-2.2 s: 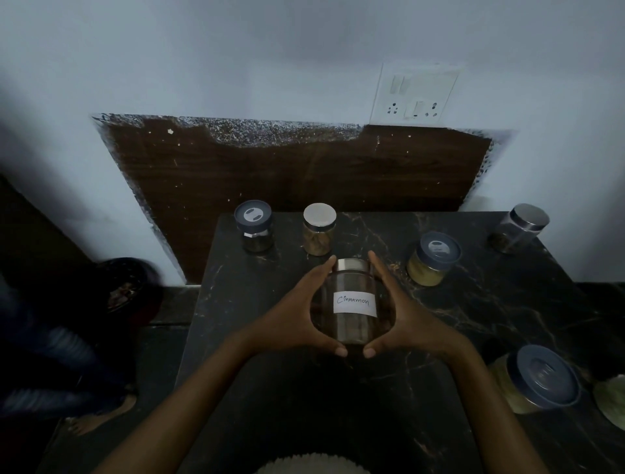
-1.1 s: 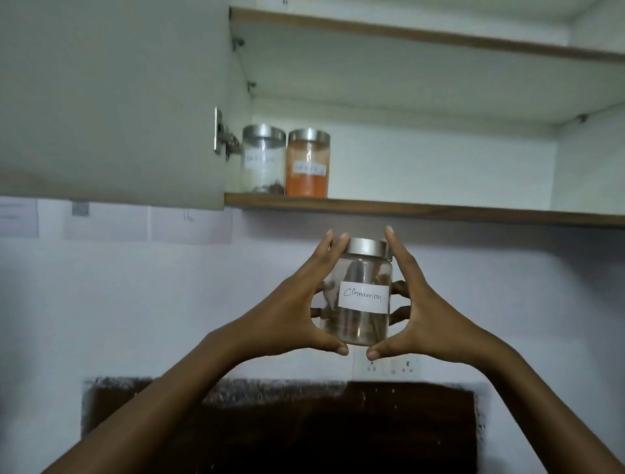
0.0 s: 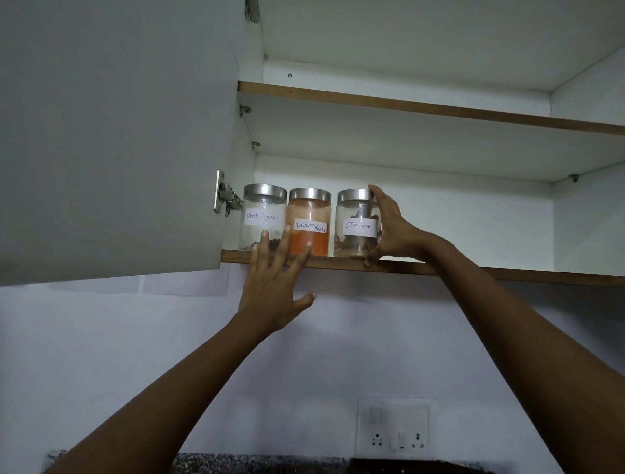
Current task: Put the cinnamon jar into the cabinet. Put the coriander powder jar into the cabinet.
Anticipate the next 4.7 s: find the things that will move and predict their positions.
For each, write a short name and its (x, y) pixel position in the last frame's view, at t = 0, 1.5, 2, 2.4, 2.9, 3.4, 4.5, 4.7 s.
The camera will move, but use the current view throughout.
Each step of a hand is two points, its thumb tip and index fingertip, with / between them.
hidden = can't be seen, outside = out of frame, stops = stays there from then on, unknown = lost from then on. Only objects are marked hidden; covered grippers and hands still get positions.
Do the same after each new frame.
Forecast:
left hand: (315, 293)/(305, 241) outside outside unknown
right hand: (367, 263)/(371, 188) outside unknown

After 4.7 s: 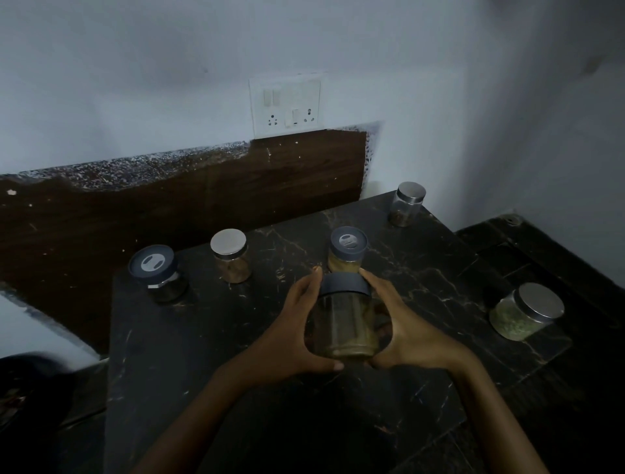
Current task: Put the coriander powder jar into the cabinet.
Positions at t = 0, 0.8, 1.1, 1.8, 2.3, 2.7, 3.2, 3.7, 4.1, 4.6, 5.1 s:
grey-lidded coriander powder jar: (345, 316) (341, 317) (341, 311) (340, 310) (335, 289) (328, 243) outside outside outside outside outside
left hand: (346, 372)/(324, 266) (348, 365)/(327, 264) (340, 359)/(318, 262) (341, 365)/(318, 262) (337, 340)/(320, 238) (328, 296)/(314, 189) (322, 59)/outside outside outside outside outside
right hand: (361, 364)/(358, 265) (343, 363)/(344, 267) (350, 365)/(354, 259) (351, 358)/(349, 263) (343, 342)/(348, 233) (334, 293)/(339, 189) (331, 61)/outside outside outside outside outside

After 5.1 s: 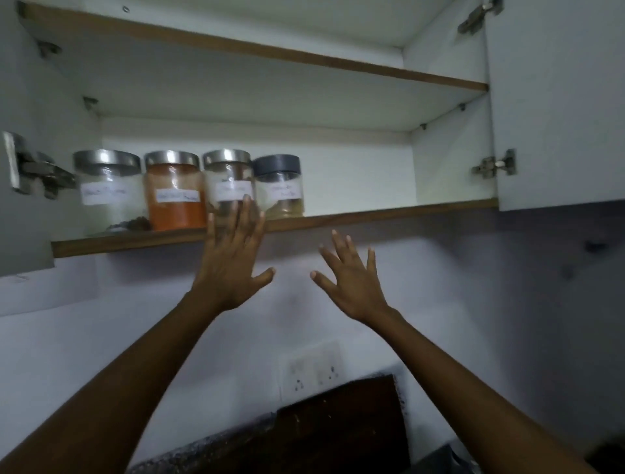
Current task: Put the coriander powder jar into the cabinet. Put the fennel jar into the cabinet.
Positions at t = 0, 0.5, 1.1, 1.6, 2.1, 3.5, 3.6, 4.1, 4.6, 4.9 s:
left hand: (276, 267)/(262, 212) (498, 473)/outside outside outside outside outside outside outside outside outside
right hand: (311, 271)/(321, 239) outside outside outside outside outside outside outside outside outside

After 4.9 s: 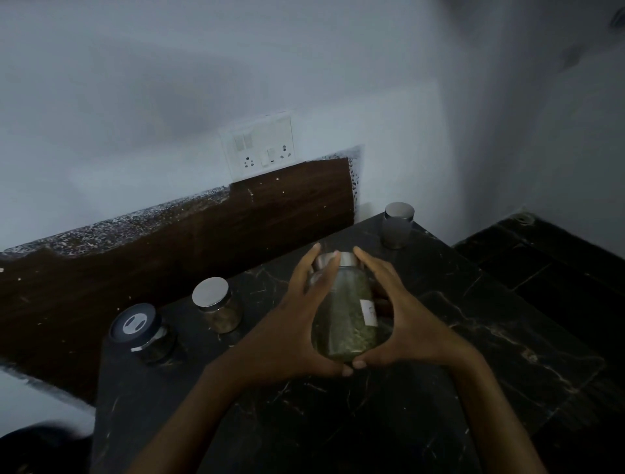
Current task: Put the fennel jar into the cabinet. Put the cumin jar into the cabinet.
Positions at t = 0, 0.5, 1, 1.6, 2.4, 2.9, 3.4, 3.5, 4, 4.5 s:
steel-lidded jar of green fennel seeds: (346, 307) (343, 302) (340, 290) (303, 132) outside outside outside outside outside hidden
left hand: (357, 374)/(337, 248) (350, 363)/(325, 241) (346, 358)/(314, 229) (319, 220)/(279, 56) outside outside outside outside (204, 80)/outside (200, 297)/(201, 266)
right hand: (349, 363)/(354, 243) (354, 360)/(351, 241) (359, 350)/(356, 225) (317, 219)/(326, 56) outside outside outside outside (170, 18)/outside (220, 293)/(214, 260)

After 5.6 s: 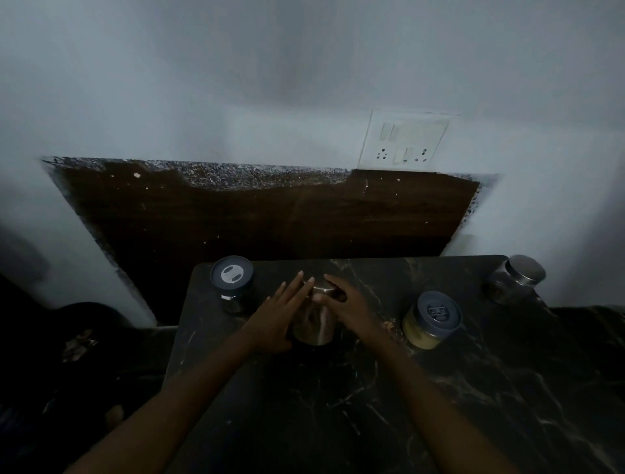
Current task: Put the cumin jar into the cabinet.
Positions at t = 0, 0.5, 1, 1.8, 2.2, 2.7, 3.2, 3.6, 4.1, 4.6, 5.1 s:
steel-lidded glass jar of cinnamon sticks: (315, 315) (346, 371) (381, 373) (407, 354) (400, 345) (405, 348) (414, 354) (418, 344) (422, 320) (543, 152) hidden
left hand: (303, 342)/(312, 277) (337, 422)/(330, 312) (367, 421)/(368, 309) (397, 408)/(384, 294) (400, 401)/(390, 285) (402, 409)/(402, 291) (408, 417)/(403, 288) (406, 397)/(401, 278) (404, 377)/(409, 257) (477, 245)/(548, 50) unknown
right hand: (314, 295)/(322, 274) (344, 327)/(341, 325) (391, 437)/(399, 311) (411, 421)/(423, 298) (401, 411)/(424, 282) (396, 410)/(417, 287) (415, 415)/(423, 293) (431, 416)/(443, 274) (415, 376)/(437, 256) (494, 251)/(624, 26) unknown

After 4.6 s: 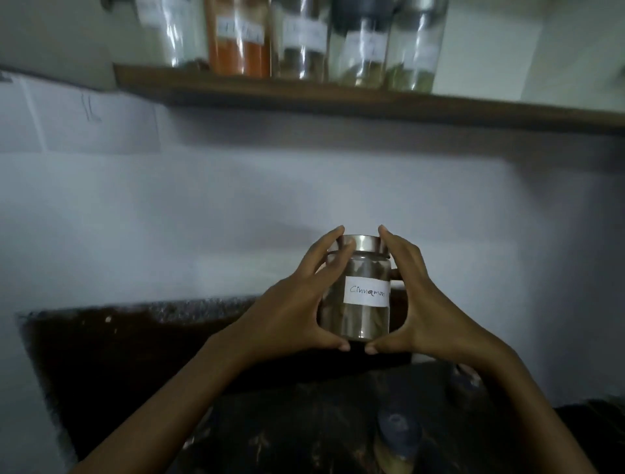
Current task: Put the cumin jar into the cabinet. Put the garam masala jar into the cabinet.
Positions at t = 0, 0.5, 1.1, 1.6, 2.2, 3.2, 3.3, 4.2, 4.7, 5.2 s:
steel-lidded glass jar of cinnamon sticks: (359, 288) (466, 86) (487, 42) (468, 50) (472, 44) hidden hidden hidden hidden hidden
grey-lidded jar of yellow-brown spice powder: (397, 439) hidden hidden hidden hidden (408, 422) (407, 424) (398, 462) outside (389, 458)
left hand: (355, 348)/(356, 235) (372, 150)/(396, 67) (362, 148)/(381, 67) (369, 141)/(380, 71) (377, 155)/(395, 84) (387, 436)/(401, 398) (390, 451)/(400, 409) outside/(387, 414) outside/(371, 416) outside/(374, 402)
right hand: (362, 351)/(381, 226) (451, 172)/(523, 2) (480, 99)/outside (462, 94)/(489, 0) (449, 137)/(490, 61) (402, 429)/(400, 391) (394, 448)/(395, 404) (391, 432)/(387, 415) outside/(392, 408) outside/(401, 395)

